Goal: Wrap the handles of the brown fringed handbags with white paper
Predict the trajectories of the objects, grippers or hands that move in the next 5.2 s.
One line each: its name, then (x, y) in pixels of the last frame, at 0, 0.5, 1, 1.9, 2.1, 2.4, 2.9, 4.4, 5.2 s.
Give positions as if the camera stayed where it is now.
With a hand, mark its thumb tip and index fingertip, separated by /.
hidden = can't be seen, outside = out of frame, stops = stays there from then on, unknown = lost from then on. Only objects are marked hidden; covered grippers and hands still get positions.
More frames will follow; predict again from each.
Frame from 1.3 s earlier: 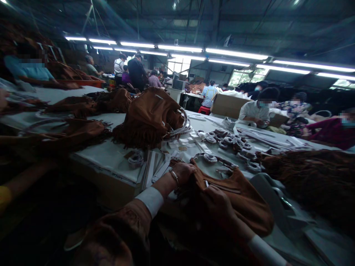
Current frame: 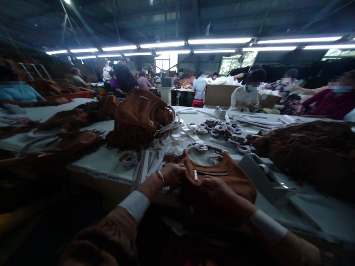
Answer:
left hand: (184, 178)/(188, 178) (196, 183)/(194, 187) (193, 184)/(192, 181) (193, 193)/(195, 185) (201, 197)/(199, 190) (192, 189)/(195, 188) (197, 183)/(196, 183) (207, 198)/(205, 195) (196, 188)/(189, 187)

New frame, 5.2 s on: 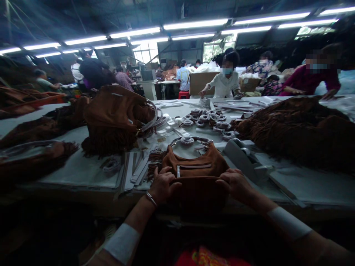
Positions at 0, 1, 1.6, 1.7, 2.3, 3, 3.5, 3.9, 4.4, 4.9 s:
left hand: (181, 184)/(174, 185) (207, 201)/(208, 184) (175, 182)/(178, 177) (169, 175)/(173, 173) (166, 175)/(165, 178) (165, 170)/(165, 173) (166, 177)/(168, 179) (167, 168)/(166, 173) (167, 168)/(166, 171) (167, 179)/(169, 175)
right hand: (217, 180)/(222, 185) (210, 171)/(209, 169) (199, 172)/(195, 163) stops

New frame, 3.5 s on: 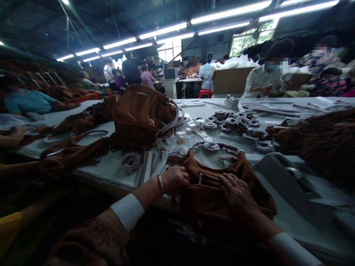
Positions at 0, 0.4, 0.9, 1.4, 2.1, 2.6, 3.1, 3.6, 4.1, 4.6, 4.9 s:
left hand: (186, 186)/(188, 190) (187, 176)/(186, 181) (188, 177)/(186, 179) (187, 190)/(190, 185) (185, 189)/(188, 189) (183, 188)/(186, 185) (191, 194)/(190, 189) (189, 194)/(189, 189) (198, 183)/(185, 184) (223, 206)/(227, 187) (217, 199)/(218, 183)
right hand: (224, 187)/(220, 177) (225, 187)/(221, 177) (225, 187)/(220, 177) (224, 187)/(221, 177) (225, 187)/(221, 177) (225, 187)/(221, 177) (225, 187)/(220, 177) (225, 187)/(221, 176) (226, 186)/(221, 176) (228, 190)/(221, 179) (252, 208)/(247, 192)

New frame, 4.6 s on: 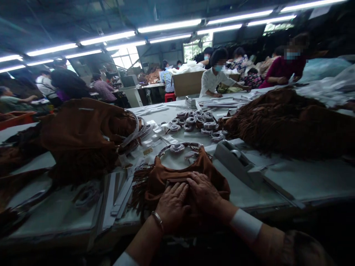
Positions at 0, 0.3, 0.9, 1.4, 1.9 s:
left hand: (191, 206)/(191, 186) (185, 202)/(183, 185) (176, 190)/(168, 195) (174, 193)/(167, 195) (190, 211)/(193, 202)
right hand: (193, 189)/(187, 180) (211, 199)/(205, 185) (212, 185)/(219, 191) (204, 188)/(210, 193) (206, 188)/(209, 192)

